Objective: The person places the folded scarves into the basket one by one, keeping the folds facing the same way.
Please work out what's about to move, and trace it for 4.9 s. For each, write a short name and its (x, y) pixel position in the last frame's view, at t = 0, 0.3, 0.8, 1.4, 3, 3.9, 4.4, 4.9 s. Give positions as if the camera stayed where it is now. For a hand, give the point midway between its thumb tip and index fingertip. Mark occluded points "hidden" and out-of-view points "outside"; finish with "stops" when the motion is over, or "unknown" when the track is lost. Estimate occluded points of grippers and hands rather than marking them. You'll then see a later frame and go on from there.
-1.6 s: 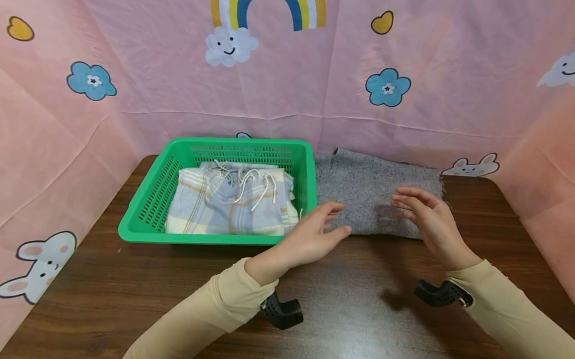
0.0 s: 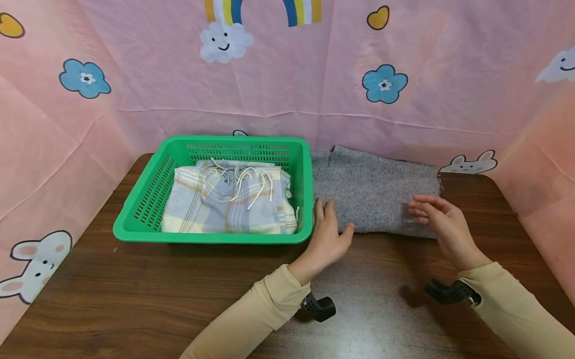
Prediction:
folded gray scarf: (376, 192) (376, 192) (376, 192) (376, 192) (380, 200) (386, 214) stops
left hand: (332, 210) (328, 207) (323, 205) (318, 205) (316, 213) (317, 226) (318, 229) (314, 218)
right hand: (405, 199) (409, 201) (417, 201) (427, 202) (425, 214) (428, 230) (436, 231) (440, 226)

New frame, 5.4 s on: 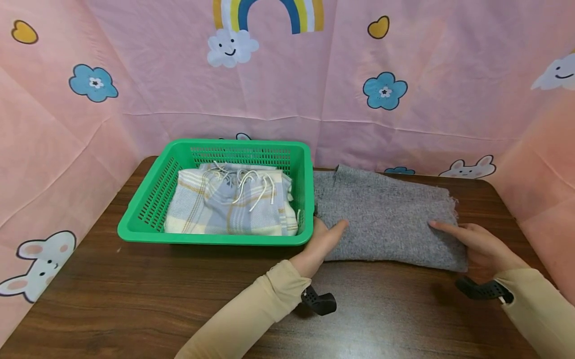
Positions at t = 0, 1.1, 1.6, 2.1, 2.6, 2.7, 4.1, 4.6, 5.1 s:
folded gray scarf: (387, 217) (390, 218) (395, 220) (400, 219) (405, 215) (405, 215) (408, 209) (404, 206) (394, 202)
left hand: (316, 215) (327, 216) (332, 216) (339, 208) (342, 206) (342, 205) (346, 198) (337, 195) (325, 191)
right hand: (426, 228) (416, 227) (417, 228) (422, 225) (427, 223) (428, 223) (435, 216) (430, 212) (423, 209)

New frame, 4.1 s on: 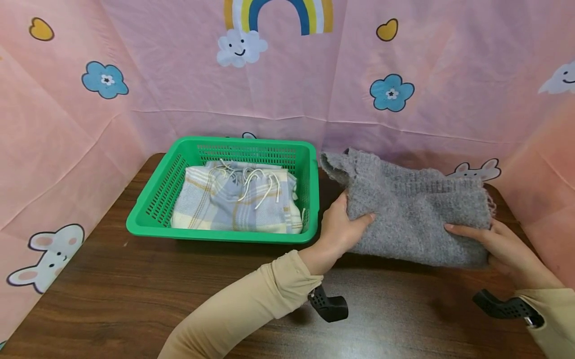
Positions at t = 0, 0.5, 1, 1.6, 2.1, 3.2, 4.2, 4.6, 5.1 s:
folded gray scarf: (413, 210) (409, 207) (399, 203) (389, 198) (377, 196) (356, 193) (331, 187) (323, 184) (310, 183)
left hand: (352, 197) (343, 194) (331, 190) (318, 190) (307, 189) (285, 188) (257, 182) (247, 181) (236, 178)
right hand: (440, 218) (435, 213) (428, 210) (420, 206) (411, 204) (392, 201) (370, 191) (364, 186) (353, 182)

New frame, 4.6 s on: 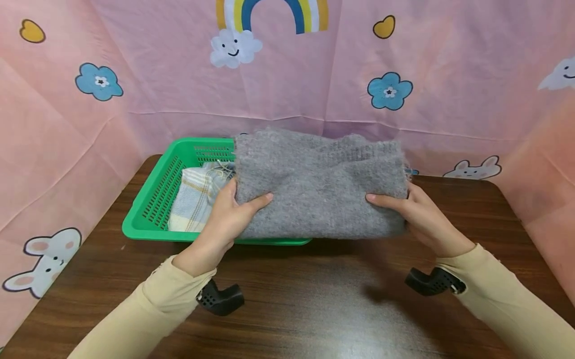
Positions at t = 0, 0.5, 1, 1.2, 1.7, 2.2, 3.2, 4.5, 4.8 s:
folded gray scarf: (320, 185) (307, 184) (292, 185) (286, 184) (273, 184) (260, 183) (238, 184) (228, 188) (228, 189)
left hand: (243, 182) (232, 180) (217, 180) (213, 179) (201, 177) (198, 179) (176, 175) (170, 182) (169, 183)
right hand: (362, 186) (350, 183) (336, 184) (331, 183) (318, 184) (306, 182) (284, 177) (272, 184) (273, 184)

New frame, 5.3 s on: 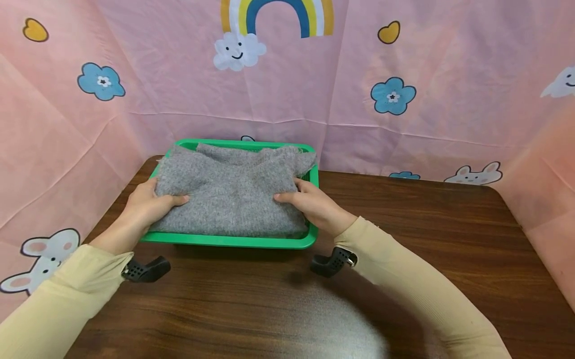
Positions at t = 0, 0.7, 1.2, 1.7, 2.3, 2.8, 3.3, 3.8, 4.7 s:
right hand: (273, 185) (273, 187) (271, 190) (273, 190) (272, 210) (272, 211) (277, 203) (280, 194) unknown

